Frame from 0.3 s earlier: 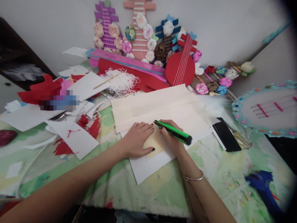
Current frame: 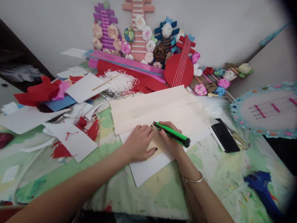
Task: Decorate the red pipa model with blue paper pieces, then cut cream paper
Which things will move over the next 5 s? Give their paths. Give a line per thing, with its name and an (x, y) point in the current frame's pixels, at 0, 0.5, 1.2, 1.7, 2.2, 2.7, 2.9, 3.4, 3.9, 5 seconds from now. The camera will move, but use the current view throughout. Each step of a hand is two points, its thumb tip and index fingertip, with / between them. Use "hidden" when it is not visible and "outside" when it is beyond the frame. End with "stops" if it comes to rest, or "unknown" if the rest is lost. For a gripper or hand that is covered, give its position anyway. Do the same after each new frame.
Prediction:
green and black utility knife: (172, 134) (172, 135) (172, 136) (172, 136) (172, 137) (172, 138) (172, 138) (171, 143) (171, 143) (173, 144)
right hand: (162, 130)/(160, 125) (162, 130)/(160, 124) (162, 131)/(160, 125) (162, 131)/(160, 126) (162, 132)/(160, 127) (161, 133)/(159, 127) (161, 133)/(160, 127) (162, 138)/(160, 130) stops

